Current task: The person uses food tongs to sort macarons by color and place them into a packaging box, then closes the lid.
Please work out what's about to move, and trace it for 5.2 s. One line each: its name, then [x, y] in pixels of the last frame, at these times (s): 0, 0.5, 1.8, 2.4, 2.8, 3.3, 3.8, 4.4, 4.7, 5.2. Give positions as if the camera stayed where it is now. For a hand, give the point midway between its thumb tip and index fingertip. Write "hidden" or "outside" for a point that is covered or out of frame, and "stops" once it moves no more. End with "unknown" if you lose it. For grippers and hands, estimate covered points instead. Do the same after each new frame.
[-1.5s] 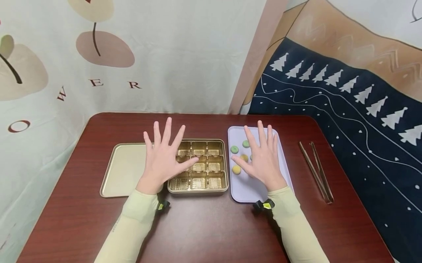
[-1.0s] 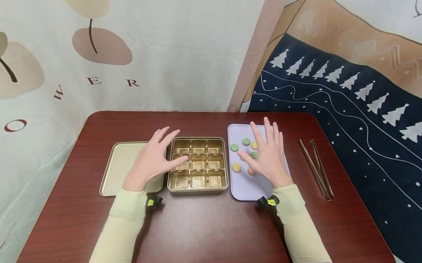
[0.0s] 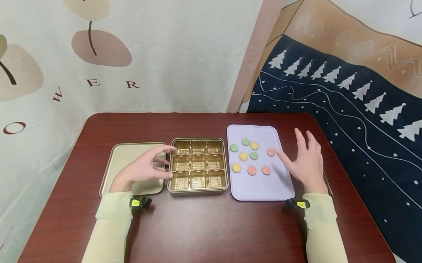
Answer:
metal food tongs: [317, 169] [317, 169] [313, 164] [314, 162] [308, 160] [294, 163] [290, 165] stops
right hand: [283, 140] [305, 156] [309, 168] [312, 166] [306, 165] [294, 168] [290, 170] stops

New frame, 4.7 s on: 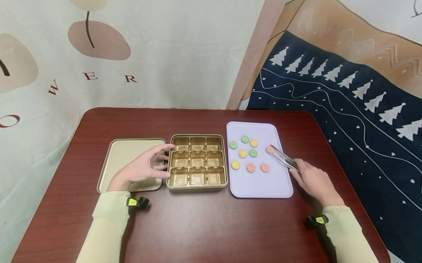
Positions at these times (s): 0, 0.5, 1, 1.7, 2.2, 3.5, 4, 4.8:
metal food tongs: [290, 163] [290, 163] [290, 158] [267, 148] [232, 158] [209, 173] [230, 165] [271, 151]
pink macaron: [270, 150] [270, 150] [269, 144] [245, 136] [207, 152] [181, 181] stops
right hand: [287, 167] [287, 168] [286, 163] [265, 154] [231, 161] [210, 174] [227, 166] [269, 154]

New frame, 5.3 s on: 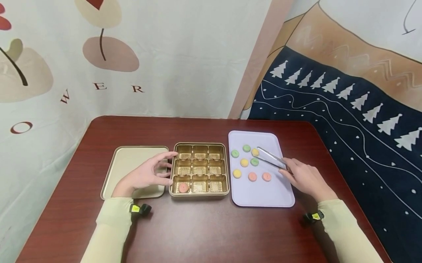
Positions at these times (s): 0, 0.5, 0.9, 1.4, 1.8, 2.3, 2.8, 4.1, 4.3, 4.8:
metal food tongs: [278, 163] [279, 178] [275, 183] [275, 183] [275, 183] [276, 174] [272, 165] [204, 164] [205, 164] [211, 165]
pink macaron: [253, 177] [253, 177] [253, 177] [252, 176] [252, 176] [253, 165] [247, 156] [183, 170] stops
right hand: [276, 167] [279, 183] [274, 188] [274, 188] [274, 188] [275, 179] [268, 170] [207, 166] [207, 166] [214, 167]

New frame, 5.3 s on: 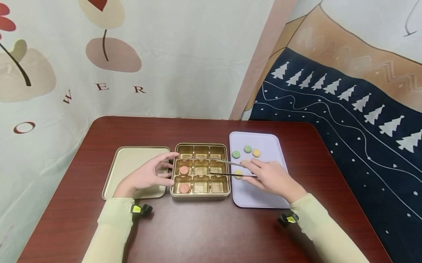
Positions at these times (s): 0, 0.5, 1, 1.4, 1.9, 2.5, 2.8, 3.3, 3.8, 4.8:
metal food tongs: [235, 169] [259, 173] [280, 179] [289, 185] [289, 186] [289, 186] [290, 186] [290, 181] [291, 174] [253, 156]
pink macaron: [267, 177] [267, 177] [267, 177] [267, 177] [267, 177] [268, 177] [268, 176] [267, 170] [267, 163] [229, 151]
right hand: [236, 173] [260, 178] [280, 185] [289, 190] [287, 191] [289, 191] [289, 190] [288, 186] [288, 179] [250, 161]

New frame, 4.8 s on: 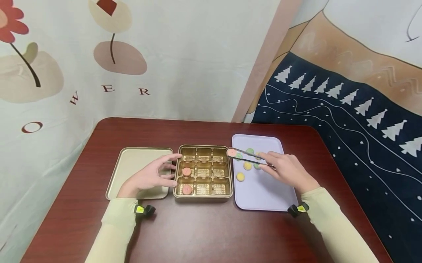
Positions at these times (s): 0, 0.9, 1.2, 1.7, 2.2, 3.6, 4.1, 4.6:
metal food tongs: [255, 159] [214, 153] [213, 153] [211, 153] [224, 158] [277, 174] stops
pink macaron: [231, 153] [190, 152] [189, 152] [188, 160] stops
right hand: [253, 163] [213, 155] [211, 155] [213, 156] [228, 162] [275, 179] stops

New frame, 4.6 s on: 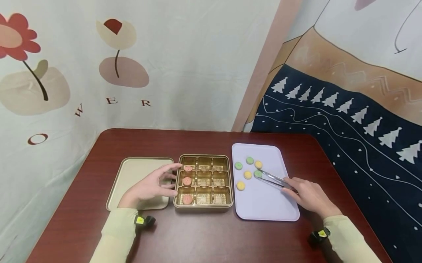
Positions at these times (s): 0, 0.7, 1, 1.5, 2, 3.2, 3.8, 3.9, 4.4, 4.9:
metal food tongs: [280, 183] [279, 182] [280, 181] [278, 172] [256, 171] [229, 192] [228, 193] [228, 192] [235, 190] [250, 181]
green macaron: [258, 174] [258, 174] [259, 171] [256, 162] [232, 163] [205, 191] [204, 198] stops
right hand: [277, 186] [276, 186] [277, 184] [274, 177] [253, 175] [230, 195] [231, 196] [231, 196] [236, 192] [250, 186]

